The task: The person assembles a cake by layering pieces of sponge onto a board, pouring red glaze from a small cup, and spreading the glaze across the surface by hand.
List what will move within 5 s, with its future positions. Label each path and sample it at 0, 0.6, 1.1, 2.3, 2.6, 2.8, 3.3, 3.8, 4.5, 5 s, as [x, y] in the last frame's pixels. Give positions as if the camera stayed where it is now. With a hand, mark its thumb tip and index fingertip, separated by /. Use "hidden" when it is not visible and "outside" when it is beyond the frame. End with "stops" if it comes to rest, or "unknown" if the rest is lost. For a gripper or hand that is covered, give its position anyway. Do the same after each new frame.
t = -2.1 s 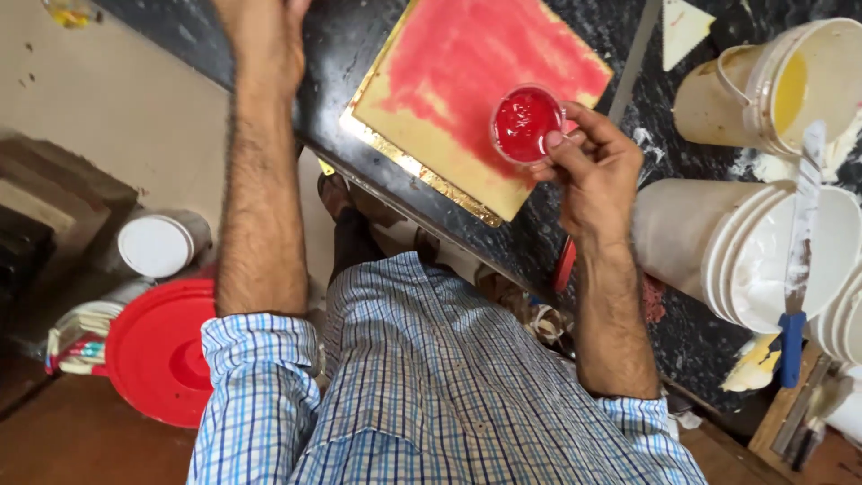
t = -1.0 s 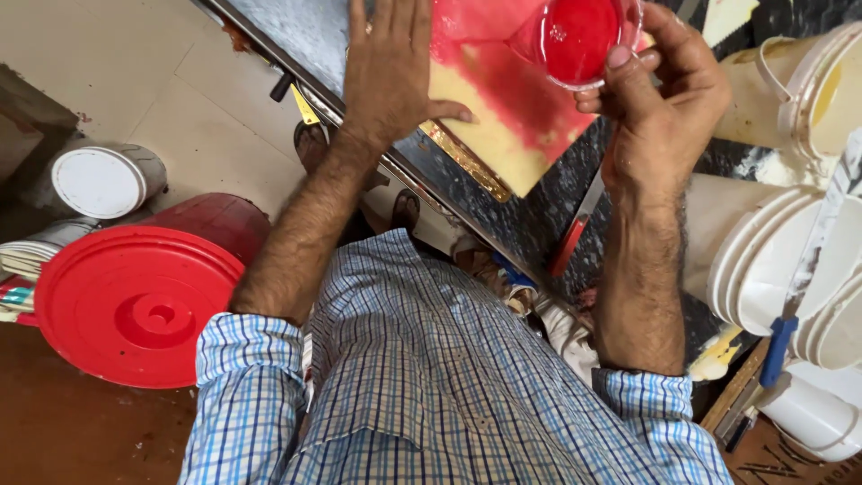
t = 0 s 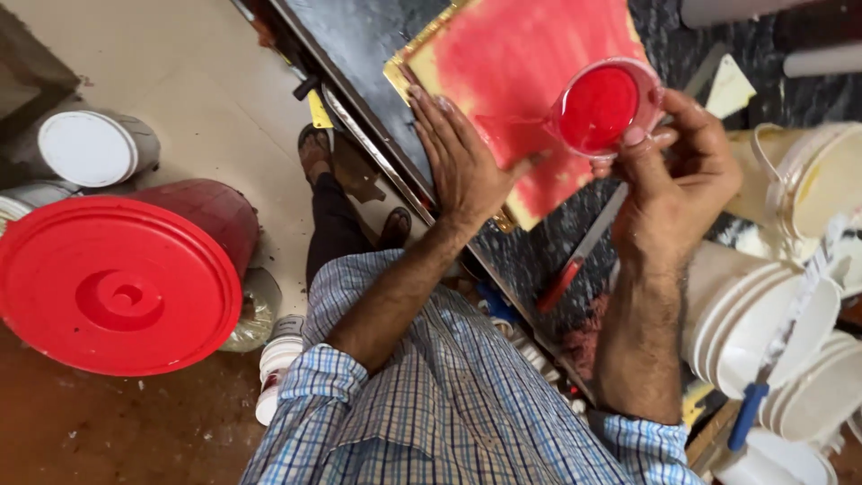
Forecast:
small clear plastic cup: [606, 108] [607, 102] [629, 169] [695, 93] [775, 37] [798, 55] [812, 89] [724, 201] [746, 156] [755, 65]
left hand: [540, 161]/[439, 99] [529, 139]/[423, 69] [566, 197]/[472, 142] [508, 90]/outside [567, 59]/outside [579, 123]/outside [633, 147]/[679, 18] [534, 221]/[596, 127] [558, 239]/[615, 157] [561, 86]/outside
right hand: [632, 125]/[659, 91] [634, 122]/[660, 89] [654, 190]/[680, 163] [709, 124]/[739, 106] [791, 68]/[825, 52] [806, 92]/[849, 73] [848, 114]/[860, 113] [733, 221]/[751, 218] [755, 177]/[781, 168] [750, 96]/[785, 93]

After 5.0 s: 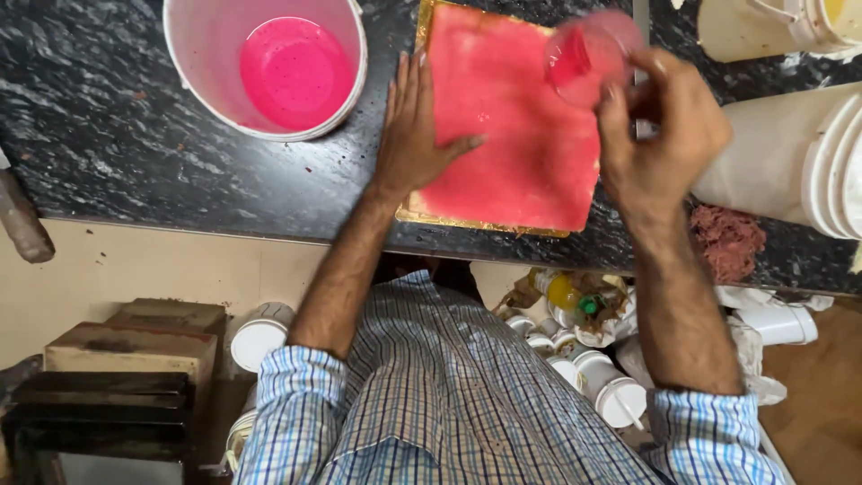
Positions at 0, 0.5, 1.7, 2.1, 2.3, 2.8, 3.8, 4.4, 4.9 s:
small clear plastic cup: [593, 58] [503, 114] [599, 137] [568, 144] [547, 145] [484, 179] [401, 160] [437, 143] hidden
white pail for pink syrup: [265, 61] [265, 61] [265, 61] [265, 61] [265, 61] [229, 71] [295, 111] [387, 108] [487, 156]
left hand: [484, 141]/[424, 54] [461, 225]/[401, 140] [482, 227]/[484, 146] [502, 235]/[499, 155] [506, 208]/[480, 133] [185, 88]/[160, 56] [329, 179]/[279, 108] [389, 186]/[392, 120] [429, 203]/[469, 180]
right hand: [614, 79]/[639, 63] [531, 126]/[546, 116] [617, 165]/[635, 171] [580, 157]/[602, 153] [563, 158]/[583, 154] [504, 184]/[516, 172] [426, 165]/[426, 140] [460, 141]/[461, 123] [487, 137]/[489, 115]

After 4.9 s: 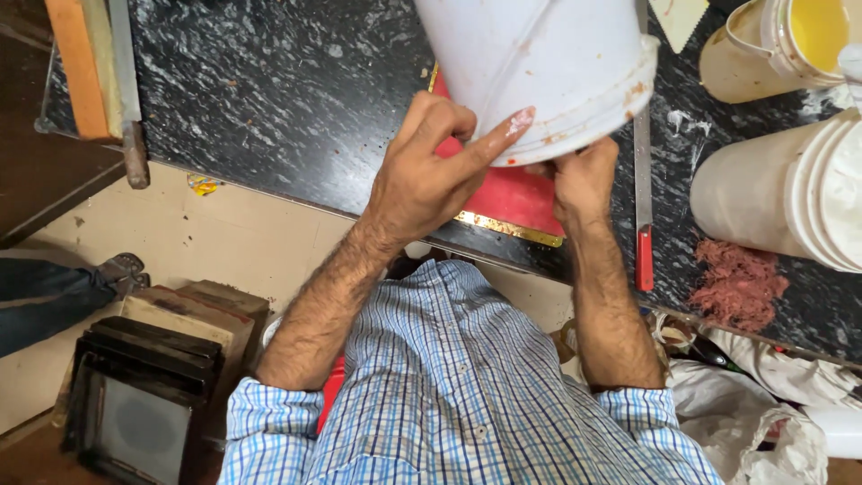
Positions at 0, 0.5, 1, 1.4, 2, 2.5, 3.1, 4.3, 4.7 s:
white pail for pink syrup: [539, 67] [562, 92] [566, 84] [515, 72] [526, 81] [604, 83] [697, 78] [501, 199] [479, 195]
left hand: [487, 159]/[523, 122] [471, 156]/[514, 133] [496, 146]/[548, 95] [480, 131]/[527, 91] [465, 107]/[512, 79] [531, 114]/[597, 87] [586, 125]/[655, 111] [490, 237]/[516, 236] [425, 216]/[453, 214]
right hand: [546, 133]/[551, 115] [600, 116]/[613, 91] [623, 113]/[649, 92] [646, 83]/[667, 70] [566, 88]/[572, 78] [643, 48]/[659, 36] [650, 73]/[671, 61] [532, 185]/[555, 169] [557, 164]/[574, 147]

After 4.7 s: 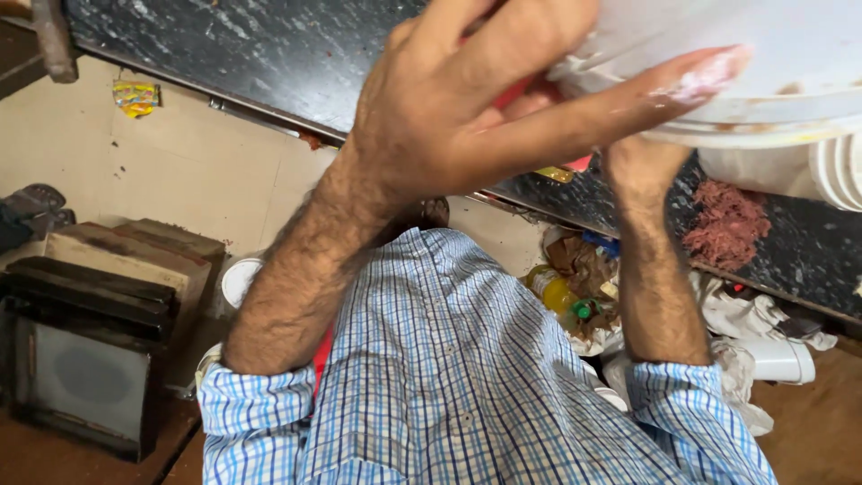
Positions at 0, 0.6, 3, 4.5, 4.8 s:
white pail for pink syrup: [727, 57] outside hidden outside outside
left hand: [568, 106]/[659, 90] [542, 47]/[699, 50] [644, 12]/outside [640, 52]/outside [683, 130]/[838, 88]
right hand: [613, 92]/[632, 74] [608, 62]/[700, 30] [658, 6]/outside [728, 108]/[751, 117] [819, 59]/[842, 79]

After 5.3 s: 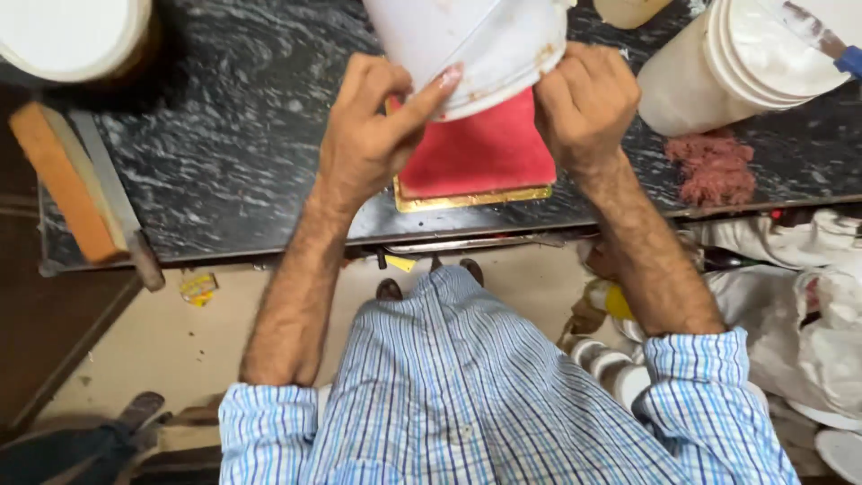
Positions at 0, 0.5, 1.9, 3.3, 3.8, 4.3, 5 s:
white pail for pink syrup: [469, 47] [480, 43] [629, 390] hidden hidden hidden hidden
square red-glazed sponge cake on gold board: [474, 148] [474, 148] [474, 148] [474, 148] [427, 165] [415, 184] [415, 184]
long knife with red handle: [574, 123] [574, 123] [574, 123] [574, 123] [574, 123] [533, 178] [503, 207]
left hand: [416, 114]/[455, 74] [441, 109]/[463, 74] [584, 371]/[594, 326] [382, 243]/[350, 204] [373, 206]/[328, 169] [471, 202]/[454, 149] [366, 207]/[327, 173]
right hand: [545, 76]/[550, 78] [548, 60]/[556, 51] [650, 425]/[646, 414] [596, 364]/[603, 348] [474, 196]/[505, 162] [550, 245]/[559, 227] [503, 284]/[511, 256]

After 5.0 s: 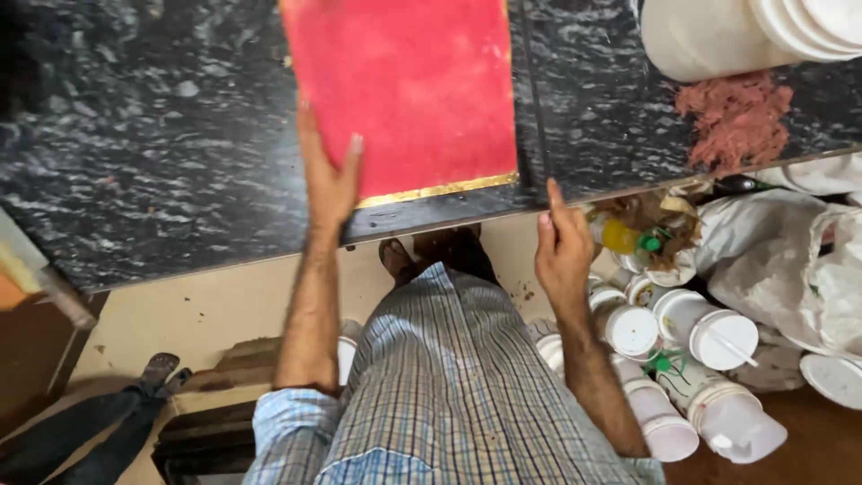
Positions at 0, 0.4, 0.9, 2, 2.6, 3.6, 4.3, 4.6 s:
long knife with red handle: [537, 115] [411, 162] [597, 175] [622, 69] [618, 38] [684, 40] stops
plain sponge slab with brown crust: [13, 276] [13, 276] [13, 276] [13, 276] [13, 276] outside [216, 312] hidden
large knife with wooden handle: [38, 267] [38, 267] [38, 267] [38, 267] [38, 267] [32, 214] hidden hidden
left hand: [361, 136]/[303, 95] [312, 146]/[298, 108] [497, 108]/[447, 37] [412, 37]/[372, 18] [208, 118]/[126, 71] outside [233, 292]/[231, 283] [239, 246]/[225, 254]
right hand: [543, 215]/[555, 179] [478, 251]/[458, 221] [591, 236]/[605, 206] [596, 174]/[607, 147] [508, 131]/[525, 103] [90, 237]/[36, 225] [268, 404]/[258, 387] [311, 384]/[307, 364]

